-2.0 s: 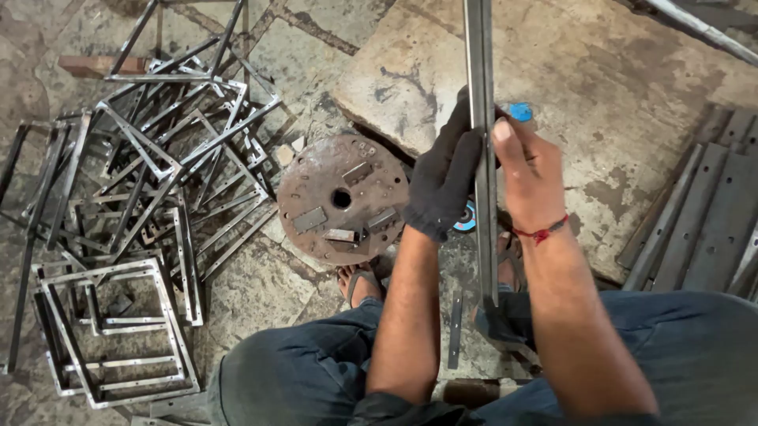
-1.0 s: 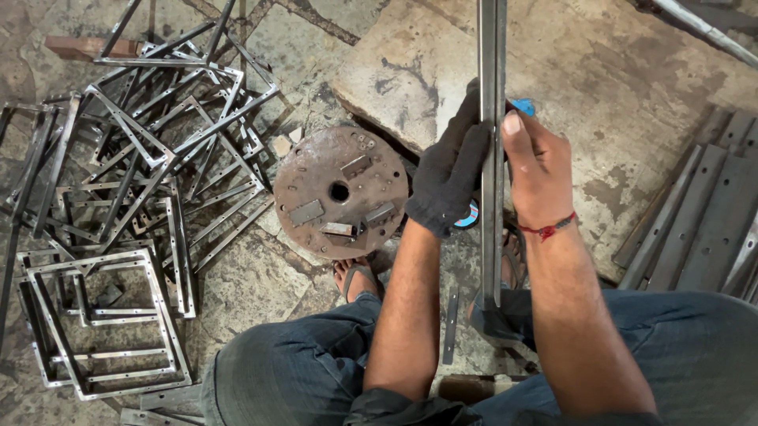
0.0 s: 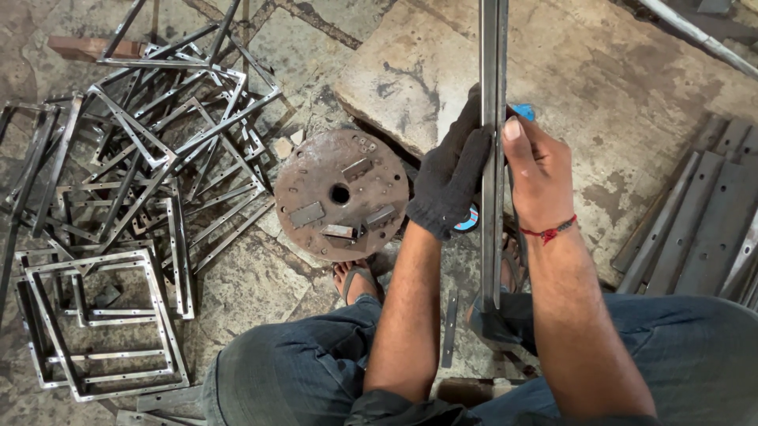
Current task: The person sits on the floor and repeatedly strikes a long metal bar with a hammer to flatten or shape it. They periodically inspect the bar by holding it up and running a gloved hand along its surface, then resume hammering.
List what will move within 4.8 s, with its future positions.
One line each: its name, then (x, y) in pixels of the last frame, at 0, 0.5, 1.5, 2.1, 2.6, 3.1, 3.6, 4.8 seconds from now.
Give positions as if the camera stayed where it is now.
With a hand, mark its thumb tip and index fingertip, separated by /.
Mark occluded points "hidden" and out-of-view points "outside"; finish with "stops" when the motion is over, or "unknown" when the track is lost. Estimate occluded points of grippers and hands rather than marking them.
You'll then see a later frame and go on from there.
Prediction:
blue-headed hammer: (523, 114) (523, 114) (523, 114) (520, 107) (523, 63) (520, 41) (489, 73) (481, 109)
flat steel bar with holes: (501, 133) (490, 141) (457, 185) (464, 164) (472, 139) (472, 132) (473, 133) (488, 110)
narrow steel straightedge bar: (488, 128) (484, 130) (438, 254) (452, 250) stops
left hand: (482, 136)/(479, 96) (482, 145)/(471, 113) (440, 265)/(430, 263) (457, 217)/(460, 230) (450, 195)/(454, 209) (453, 189)/(458, 214) (460, 174)/(462, 195) (466, 172)/(455, 183)
right hand: (514, 126)/(493, 121) (499, 136)/(487, 142) (453, 174)/(464, 175) (496, 167)/(526, 150) (508, 139)/(512, 151) (514, 119)/(504, 138) (479, 152)/(486, 169) (482, 179)/(482, 197)

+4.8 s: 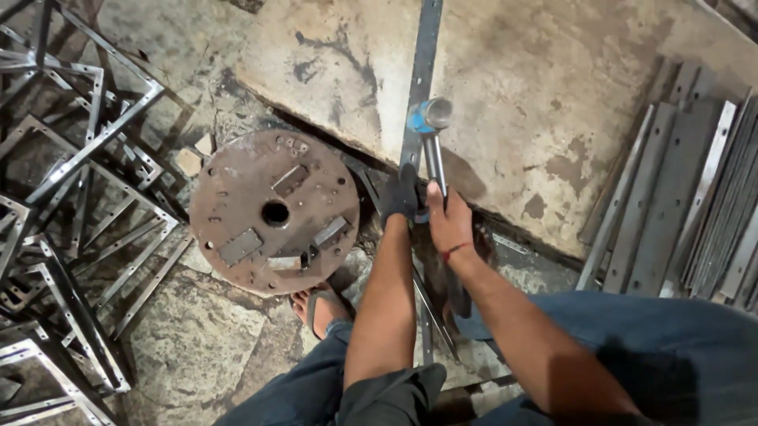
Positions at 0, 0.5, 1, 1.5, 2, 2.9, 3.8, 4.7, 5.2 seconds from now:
blue-headed hammer: (435, 166) (431, 156) (434, 130) (425, 115) (419, 94) (426, 86) (422, 133) (414, 127) (421, 88)
flat steel bar with holes: (420, 80) (418, 80) (415, 127) (409, 149) (404, 166) (402, 97) (409, 54) (401, 92) (404, 111)
left hand: (409, 162)/(398, 171) (408, 181)/(406, 195) (413, 205)/(412, 217) (410, 235)/(409, 248) (407, 253)/(408, 264) (401, 183)/(399, 197) (401, 148)/(391, 153) (400, 174)/(403, 186) (404, 208)/(413, 221)
right hand: (432, 185)/(434, 199) (435, 169)/(436, 192) (435, 149)/(434, 172) (424, 126)/(423, 158) (420, 101)/(418, 135) (432, 103)/(424, 134) (426, 148)/(420, 171) (420, 142)/(417, 167) (426, 109)/(416, 139)

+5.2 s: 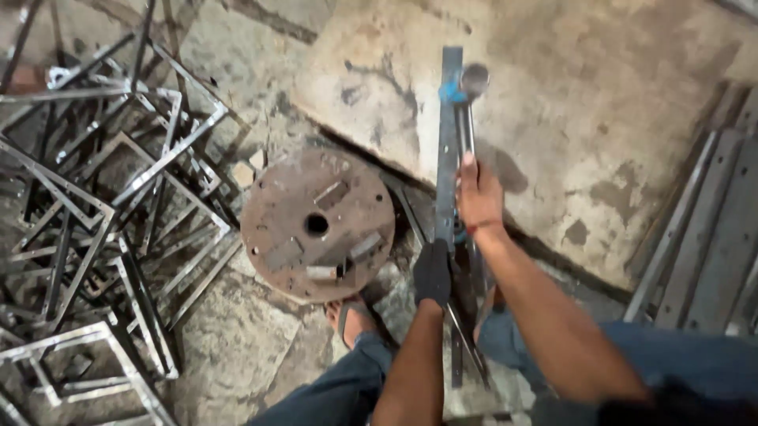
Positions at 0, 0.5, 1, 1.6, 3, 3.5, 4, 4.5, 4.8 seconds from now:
blue-headed hammer: (465, 136) (465, 126) (458, 122) (533, 179) stops
flat steel bar with holes: (448, 151) (443, 181) (439, 188) (463, 172) (457, 123) (532, 200) (454, 244) (452, 221) (471, 233)
narrow steel straightedge bar: (450, 308) (450, 308) (450, 308) (450, 308) (437, 227) (463, 201) (439, 272) (439, 275) (456, 275)
left hand: (440, 244)/(448, 257) (439, 275)/(448, 286) (436, 280)/(436, 280) (472, 261)/(465, 268) (454, 242)/(448, 239) (465, 206)/(467, 157) (434, 275)/(401, 195) (427, 271)/(398, 192) (449, 267)/(419, 189)
right hand: (469, 155)/(457, 181) (465, 142)/(456, 170) (455, 134)/(450, 165) (485, 171)/(519, 157) (459, 186)/(453, 157) (520, 307)/(513, 213) (468, 345)/(466, 240) (498, 324)/(456, 233) (517, 329)/(457, 247)

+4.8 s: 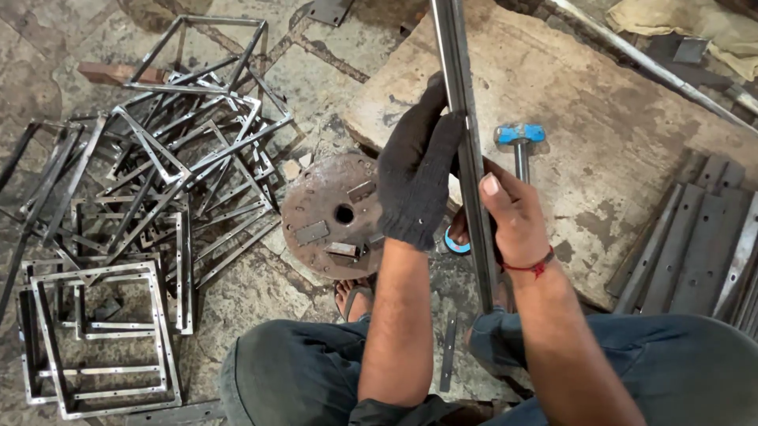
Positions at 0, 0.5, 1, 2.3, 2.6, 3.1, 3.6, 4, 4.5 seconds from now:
narrow steel straightedge bar: (457, 116) (453, 111) (457, 111) (455, 109) (438, 107) (440, 118) (445, 113) (459, 114) (459, 116)
left hand: (454, 121)/(443, 84) (449, 117)/(441, 80) (451, 122)/(443, 81) (453, 117)/(444, 80) (438, 119)/(430, 86) (441, 129)/(432, 97) (440, 125)/(428, 90) (449, 126)/(441, 89) (454, 122)/(445, 88)
right hand: (490, 176)/(461, 159) (488, 179)/(460, 159) (491, 183)/(465, 154) (490, 182)/(462, 158) (467, 188)/(467, 161) (470, 180)/(474, 143) (465, 180)/(470, 137) (479, 182)/(480, 136) (483, 182)/(482, 141)

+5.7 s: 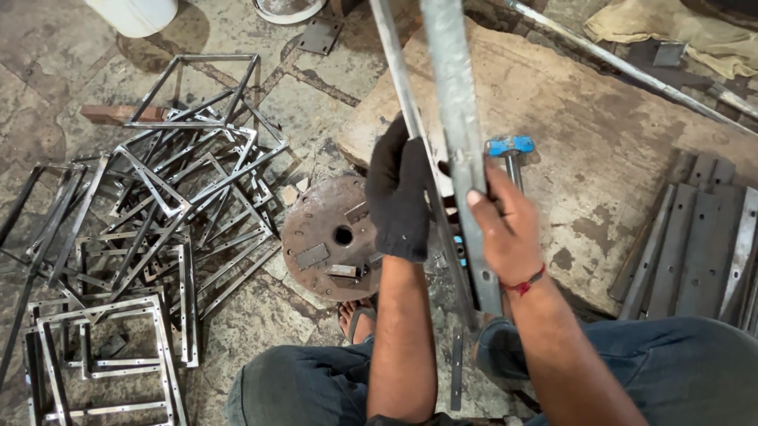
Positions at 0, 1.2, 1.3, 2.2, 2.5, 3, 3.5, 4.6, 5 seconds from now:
flat steel bar with holes: (465, 154) (459, 167) stops
narrow steel straightedge bar: (422, 148) (437, 163) (439, 163) (441, 163) (442, 163) stops
left hand: (418, 147)/(409, 120) (431, 147)/(423, 119) (432, 145)/(423, 117) (434, 144)/(423, 117) (433, 145)/(422, 116) (432, 152)/(423, 123) stops

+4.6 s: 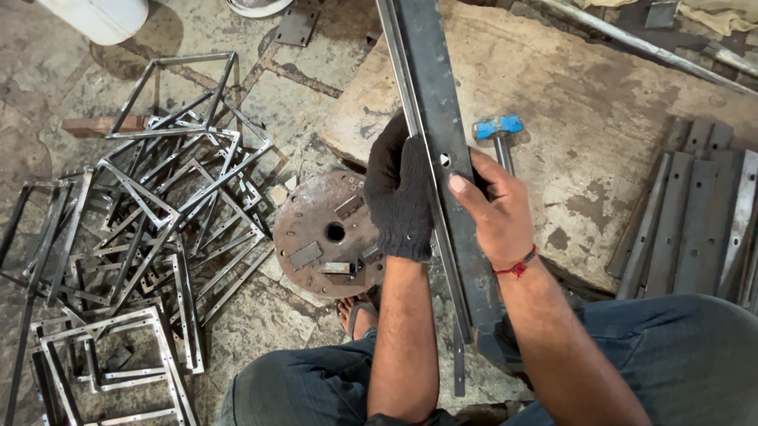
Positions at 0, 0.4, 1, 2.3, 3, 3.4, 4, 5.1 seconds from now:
left hand: (414, 142)/(406, 115) (414, 142)/(406, 116) (411, 142)/(402, 117) (411, 147)/(405, 118) (420, 145)/(413, 116) (417, 146)/(409, 118) (417, 145)/(410, 118) (425, 145)/(422, 116)
right hand: (455, 179)/(450, 149) (455, 179)/(451, 149) (452, 179)/(449, 151) (449, 177)/(467, 133) (450, 173)/(468, 131) (451, 171)/(470, 129) (452, 173)/(469, 133) (461, 171)/(476, 130)

